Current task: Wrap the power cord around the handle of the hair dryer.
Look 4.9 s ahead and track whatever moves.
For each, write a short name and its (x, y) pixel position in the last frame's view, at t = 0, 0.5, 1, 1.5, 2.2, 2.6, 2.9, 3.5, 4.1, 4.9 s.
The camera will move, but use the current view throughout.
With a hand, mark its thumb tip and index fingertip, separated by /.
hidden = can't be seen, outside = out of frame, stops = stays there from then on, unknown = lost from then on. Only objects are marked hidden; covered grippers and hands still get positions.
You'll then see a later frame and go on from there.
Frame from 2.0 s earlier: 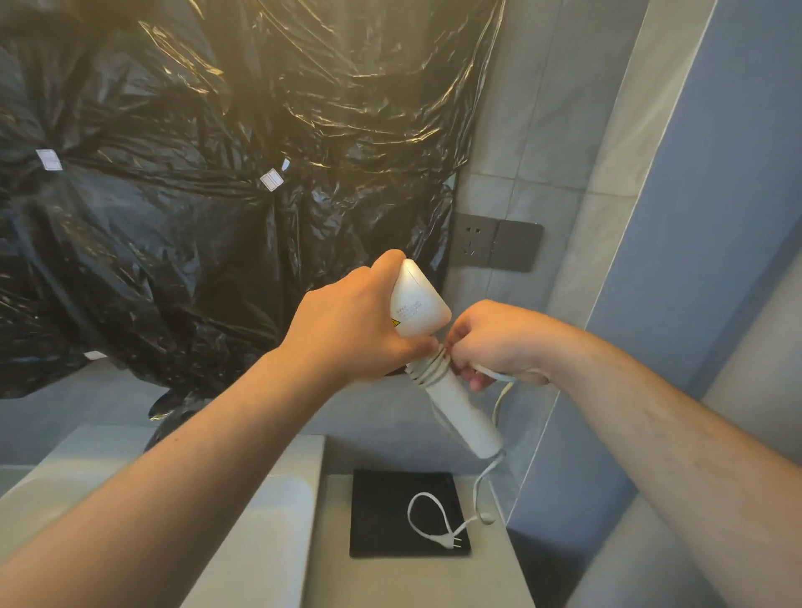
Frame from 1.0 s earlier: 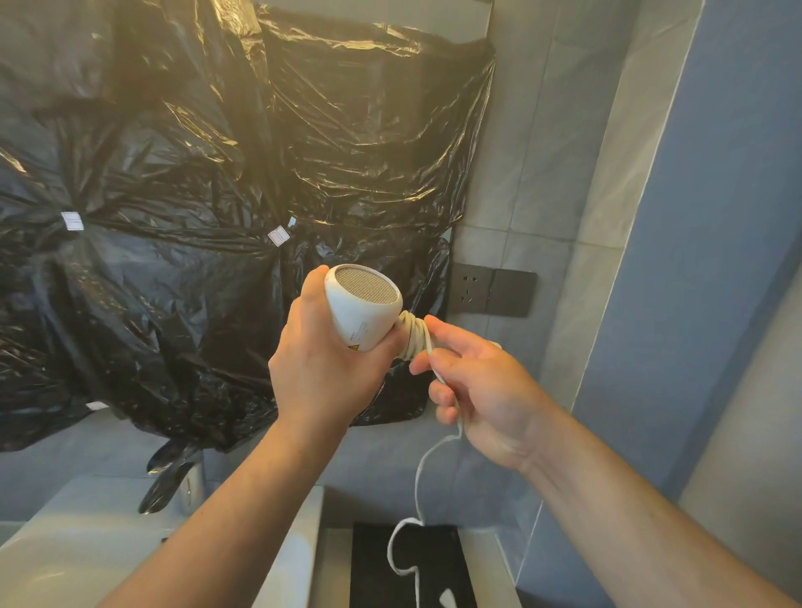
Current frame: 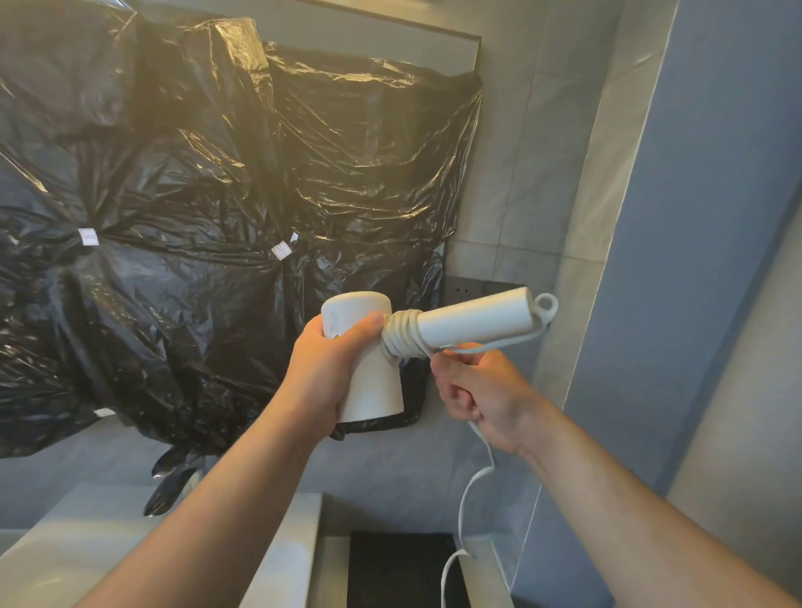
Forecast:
white hair dryer with power cord: (391, 336) (397, 386) (413, 359) (437, 341) (466, 330) (482, 353) (492, 381) (493, 387) (484, 339) (476, 364)
left hand: (384, 322)/(378, 320) (411, 376)/(400, 321) (428, 355)/(389, 269) (446, 337)/(387, 265) (465, 314)/(407, 309) (484, 333)/(443, 321) (518, 364)/(476, 320) (520, 376)/(486, 289) (495, 324)/(426, 275) (463, 341)/(441, 345)
right hand: (418, 368)/(433, 371) (440, 427)/(427, 431) (450, 374)/(442, 372) (469, 355)/(460, 343) (507, 372)/(509, 379) (531, 398)/(540, 400) (531, 414)/(545, 414) (522, 405)/(512, 416) (525, 361)/(522, 359) (538, 399)/(529, 396)

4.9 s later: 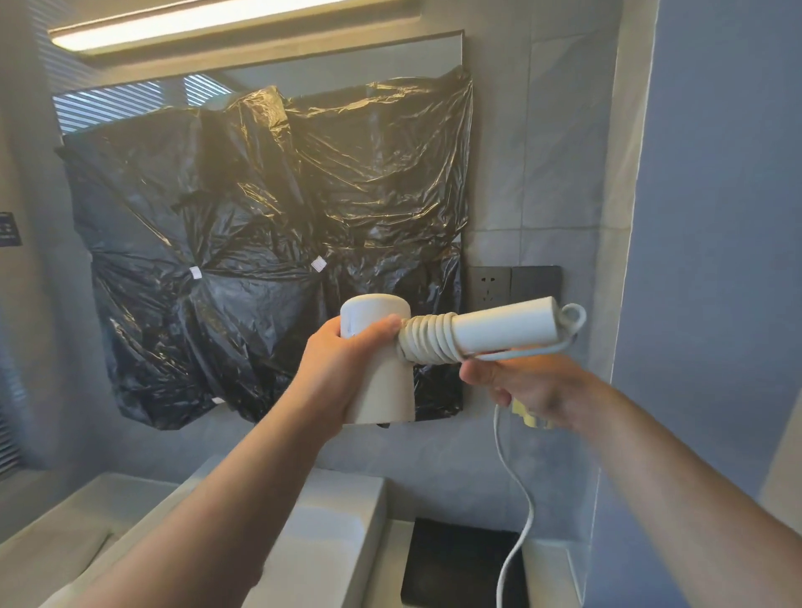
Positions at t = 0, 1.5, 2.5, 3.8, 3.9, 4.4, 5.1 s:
white hair dryer with power cord: (406, 341) (409, 322) (402, 328) (393, 297) (393, 300) (386, 305) (401, 340)
left hand: (397, 322)/(389, 327) (415, 316)/(352, 259) (399, 312)/(378, 292) (402, 290)/(329, 238) (399, 295)/(327, 244) (378, 295)/(340, 286) (401, 322)/(386, 300)
right hand: (447, 369)/(464, 370) (460, 323)/(456, 313) (468, 385)/(461, 367) (460, 305)/(459, 279) (456, 309)/(456, 279) (446, 329)/(439, 316) (485, 391)/(477, 378)

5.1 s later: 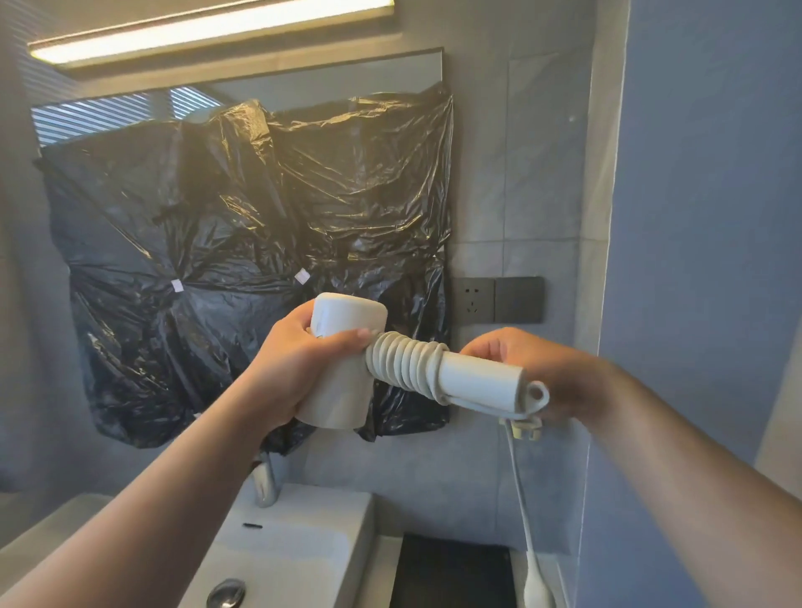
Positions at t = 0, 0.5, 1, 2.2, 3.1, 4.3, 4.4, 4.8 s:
white hair dryer with power cord: (377, 357) (401, 378) (381, 345) (368, 350) (406, 448) outside outside outside
left hand: (377, 339)/(363, 316) (412, 369)/(386, 300) (388, 334)/(331, 287) (351, 337)/(330, 342) (397, 419)/(414, 438) (369, 593)/(376, 584) outside outside
right hand: (462, 408)/(454, 396) (457, 413)/(451, 421) (450, 349)/(439, 353) (439, 331)/(436, 327) (428, 380)/(429, 348) (384, 601)/(378, 559) outside/(379, 586) outside

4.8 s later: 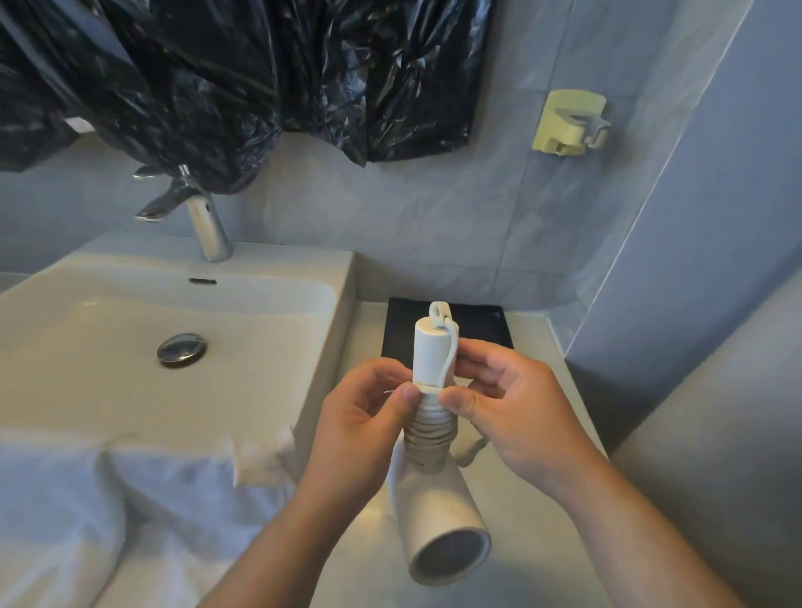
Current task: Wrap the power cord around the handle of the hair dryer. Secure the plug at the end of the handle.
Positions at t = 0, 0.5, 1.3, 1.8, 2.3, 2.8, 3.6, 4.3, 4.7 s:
white hair dryer with power cord: (429, 464) (432, 573) outside outside outside outside outside outside outside
left hand: (414, 388)/(420, 385) (426, 485)/(426, 481) (448, 554)/(466, 516) (450, 576)/(481, 517) (471, 578)/(481, 552) (477, 596)/(476, 550) (435, 531)/(467, 469) (437, 574)/(439, 548) outside/(518, 594)
right hand: (431, 389)/(438, 345) (439, 486)/(442, 449) (462, 554)/(471, 514) (464, 559)/(451, 507) (474, 554)/(446, 513) (508, 552)/(457, 534) (478, 574)/(449, 548) (493, 577)/(481, 557) (479, 579)/(484, 536)

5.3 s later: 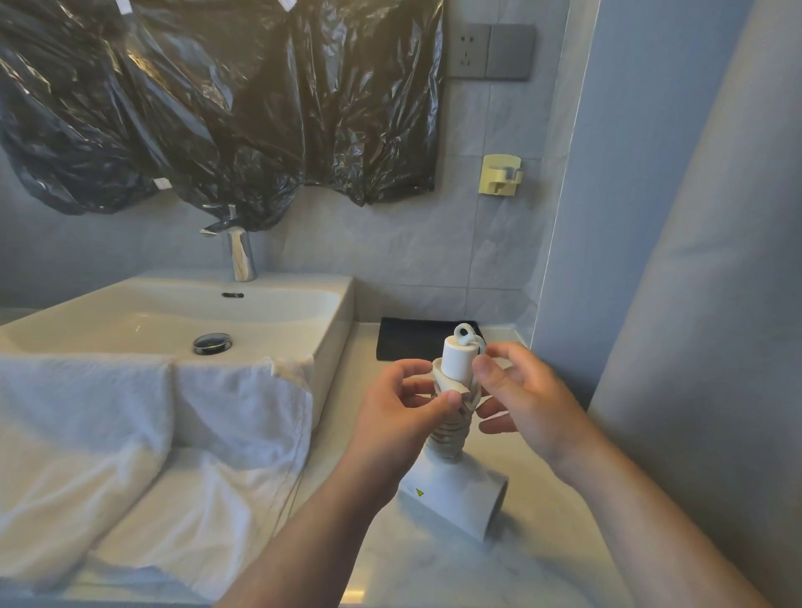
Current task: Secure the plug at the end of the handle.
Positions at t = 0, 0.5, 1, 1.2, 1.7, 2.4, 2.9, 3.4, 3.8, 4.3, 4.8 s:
white hair dryer with power cord: (447, 459) (449, 461) (453, 460) (452, 460) (450, 460) (442, 439) (436, 430) (446, 449) (446, 454) (452, 460) (455, 464)
left hand: (464, 399)/(437, 367) (469, 410)/(447, 389) (470, 410)/(451, 387) (455, 413)/(464, 391) (450, 398)/(458, 391) (443, 369)/(445, 364) (434, 363)/(437, 351) (431, 375)/(429, 378) (432, 375)/(445, 358) (440, 383)/(448, 353) (442, 377)/(445, 357)
right hand: (475, 359)/(468, 360) (460, 389)/(476, 372) (453, 389)/(452, 362) (468, 380)/(456, 355) (461, 378)/(487, 380) (462, 360)/(457, 352) (450, 351)/(446, 348) (444, 369)/(445, 361) (445, 381)/(442, 349) (455, 368)/(446, 354) (456, 368)/(446, 362)

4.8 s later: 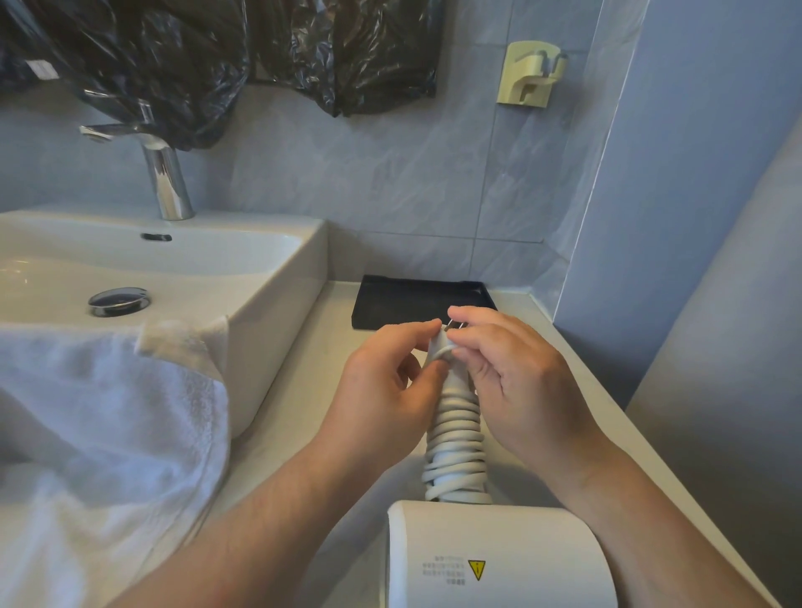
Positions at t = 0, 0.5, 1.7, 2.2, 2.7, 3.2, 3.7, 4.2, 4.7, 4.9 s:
white hair dryer with power cord: (460, 501) (453, 504) (455, 512) (446, 512) (427, 513) (429, 512) stops
left hand: (441, 357)/(447, 325) (431, 360)/(443, 342) (436, 365)/(446, 358) (440, 368)/(453, 344) (441, 368)/(454, 350) (438, 376)/(443, 359) (421, 382)/(434, 377) (400, 359)/(419, 357) (410, 358)/(425, 356) (408, 352)/(420, 345)
right hand: (465, 343)/(449, 333) (459, 359)/(436, 333) (456, 360)/(441, 355) (457, 357)/(444, 358) (452, 357)/(440, 361) (449, 380)/(430, 359) (447, 370)/(432, 364) (448, 362)/(439, 364) (446, 363)/(438, 364) (449, 359)/(441, 358)

